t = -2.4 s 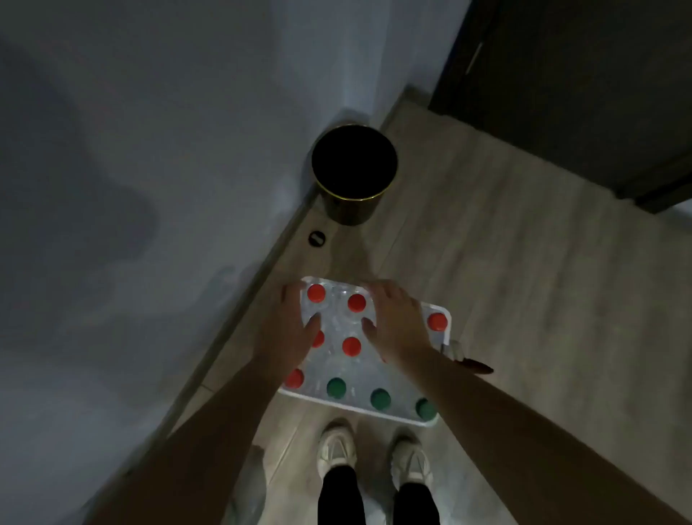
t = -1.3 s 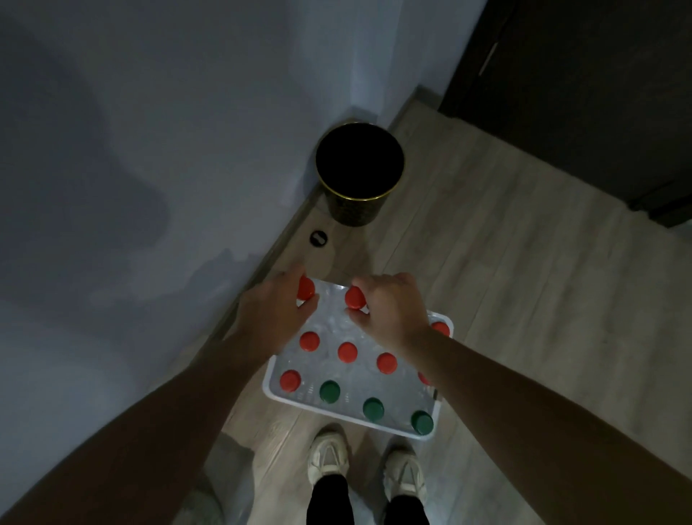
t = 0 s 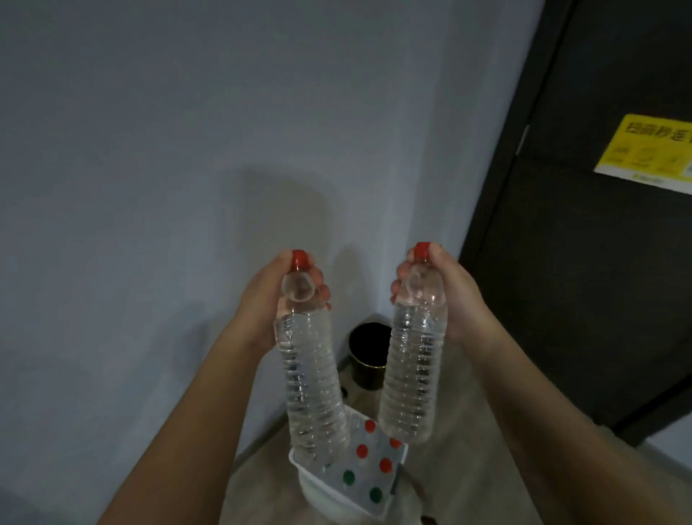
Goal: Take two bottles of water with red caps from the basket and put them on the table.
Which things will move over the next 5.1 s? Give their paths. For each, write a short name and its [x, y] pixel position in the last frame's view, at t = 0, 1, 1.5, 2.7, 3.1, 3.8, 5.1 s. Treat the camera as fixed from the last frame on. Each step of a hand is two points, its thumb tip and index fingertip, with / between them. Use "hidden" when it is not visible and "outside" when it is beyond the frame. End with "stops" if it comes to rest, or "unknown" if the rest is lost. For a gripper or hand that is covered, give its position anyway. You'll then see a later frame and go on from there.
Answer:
red-capped clear water bottle: [413, 349] outside hidden hidden hidden hidden hidden
right hand: [423, 247]/[406, 263] outside unknown

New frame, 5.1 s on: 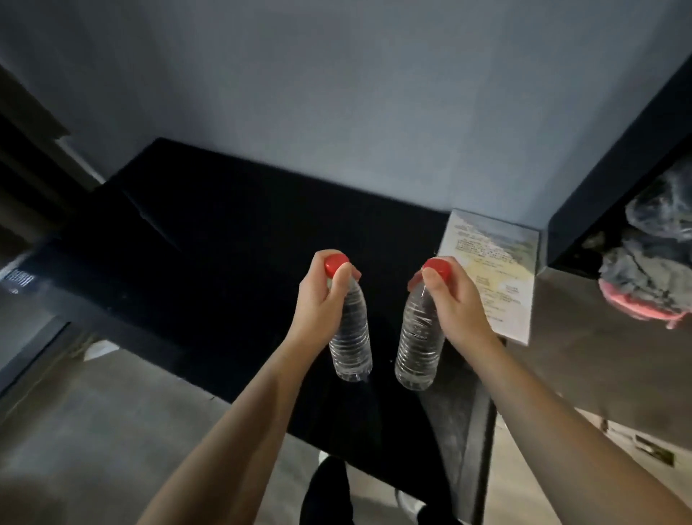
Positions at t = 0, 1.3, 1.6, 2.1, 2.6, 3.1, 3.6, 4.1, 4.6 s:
red-capped clear water bottle: [347, 325] [333, 256] [333, 257] [338, 264] [338, 264] hidden hidden hidden hidden
red-capped clear water bottle: [423, 329] [377, 271] [378, 271] [382, 272] [382, 272] hidden hidden hidden hidden
left hand: [346, 266]/[352, 265] [341, 240]/[340, 223] [340, 257]/[332, 230] [367, 336]/[350, 305] outside outside outside outside unknown
right hand: [423, 269]/[418, 276] [371, 242]/[379, 229] [368, 248]/[389, 231] [455, 376]/[485, 355] outside outside outside unknown

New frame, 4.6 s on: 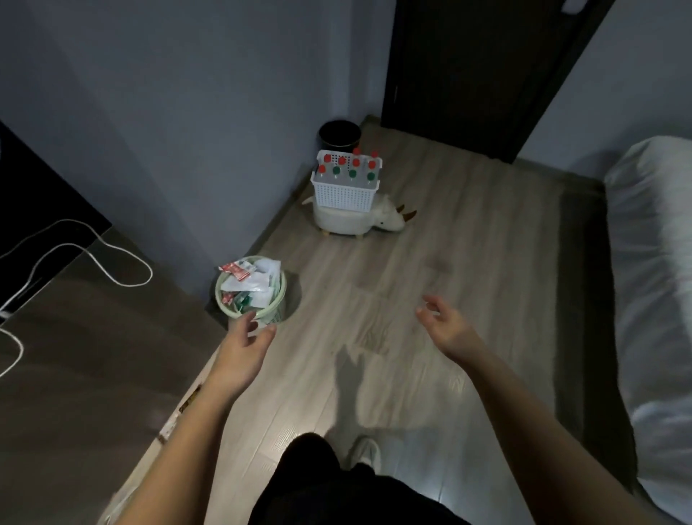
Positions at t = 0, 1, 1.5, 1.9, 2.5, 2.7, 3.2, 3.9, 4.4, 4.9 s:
red-capped clear water bottle: [357, 155] [357, 155] [357, 155] [357, 155] [357, 159] [358, 154] [353, 111] outside [340, 47] [360, 78]
red-capped clear water bottle: [374, 157] [374, 157] [374, 157] [374, 157] [374, 157] [372, 157] [373, 112] [374, 1] [378, 24] [377, 61]
left hand: [273, 323]/[257, 308] [333, 131]/[323, 125] [354, 121]/[346, 121] [358, 146]/[352, 143] [362, 158]/[358, 154] [362, 153]/[358, 150] [356, 110]/[353, 106] outside [325, 1]/[331, 10] [328, 33]/[327, 56]
right hand: [418, 310]/[424, 298] [404, 139]/[410, 139] [395, 128]/[397, 125] [375, 152]/[377, 148] [369, 159]/[372, 159] [368, 159]/[370, 154] [371, 114]/[373, 111] outside outside/[356, 8] [343, 35]/[345, 50]

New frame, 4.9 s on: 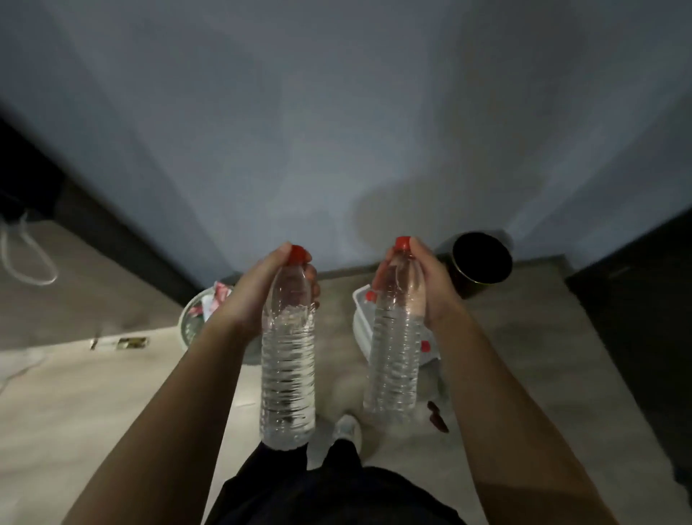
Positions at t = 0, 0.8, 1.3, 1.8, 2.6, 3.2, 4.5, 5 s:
red-capped clear water bottle: [289, 352] outside outside outside outside outside outside outside
red-capped clear water bottle: [397, 333] [134, 470] outside outside outside outside outside outside
left hand: [300, 250]/[312, 262] outside outside outside outside outside outside outside
right hand: [404, 242]/[385, 263] [24, 392]/[42, 423] outside outside outside outside outside outside

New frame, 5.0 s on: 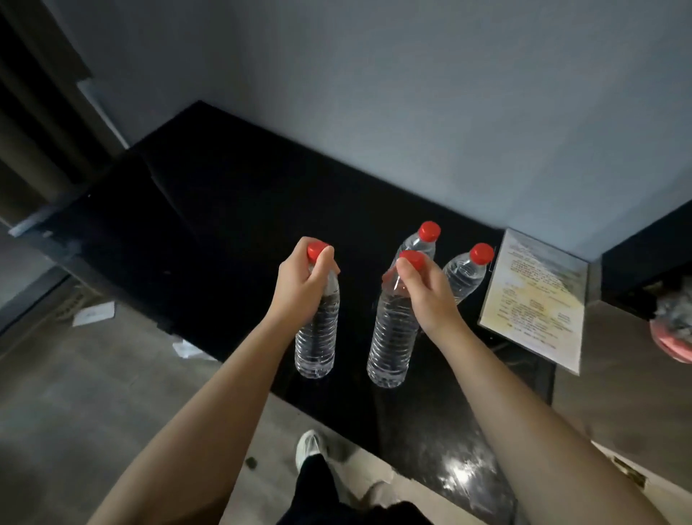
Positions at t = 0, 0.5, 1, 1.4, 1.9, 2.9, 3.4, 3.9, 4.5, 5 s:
red-capped clear water bottle: [318, 316] [324, 261] [328, 245] [331, 246] [329, 247] hidden hidden hidden hidden hidden
red-capped clear water bottle: [396, 325] [376, 277] [371, 262] [371, 261] [370, 268] [370, 268] hidden hidden hidden hidden
left hand: [329, 247]/[333, 255] [340, 225]/[341, 219] [338, 219]/[339, 209] [339, 221]/[339, 209] [330, 277]/[311, 241] outside outside outside outside outside
right hand: [397, 259]/[389, 267] [372, 231]/[374, 231] [367, 228]/[375, 217] [365, 226]/[372, 220] [380, 283]/[397, 262] outside outside outside outside outside

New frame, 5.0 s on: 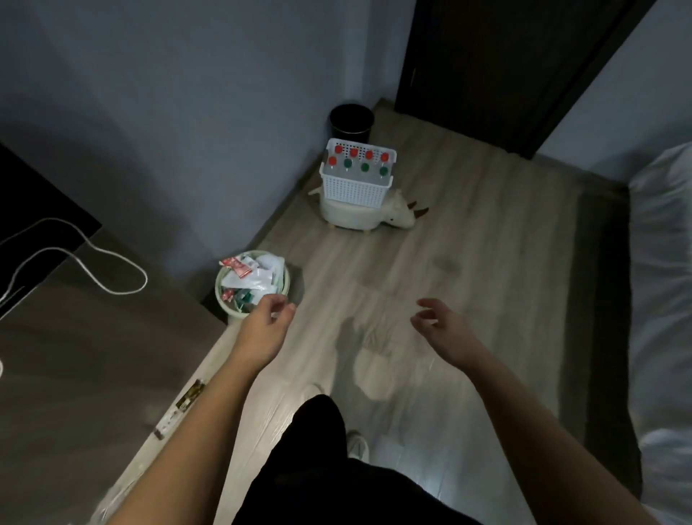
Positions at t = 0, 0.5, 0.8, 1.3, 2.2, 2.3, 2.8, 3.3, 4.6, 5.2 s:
red-capped clear water bottle: [369, 159] [369, 159] [369, 159] [369, 159] [369, 159] [370, 159] [371, 123] outside [381, 34] [368, 145]
red-capped clear water bottle: [384, 161] [384, 161] [384, 161] [384, 161] [384, 161] [383, 161] [387, 128] [404, 12] [407, 24] [377, 90]
left hand: [292, 304]/[288, 299] [324, 181]/[321, 183] [344, 140]/[341, 144] [366, 128]/[362, 127] [373, 161]/[369, 155] [373, 160]/[369, 154] [375, 127]/[370, 124] [373, 1]/outside outside/[349, 13] [307, 95]/[306, 123]
right hand: [412, 316]/[416, 302] [404, 187]/[409, 184] [405, 149]/[410, 149] [408, 126]/[408, 126] [379, 165]/[381, 161] [379, 165]/[382, 161] [385, 133]/[386, 128] [411, 11]/[408, 5] outside/[377, 0] [320, 54]/[317, 82]

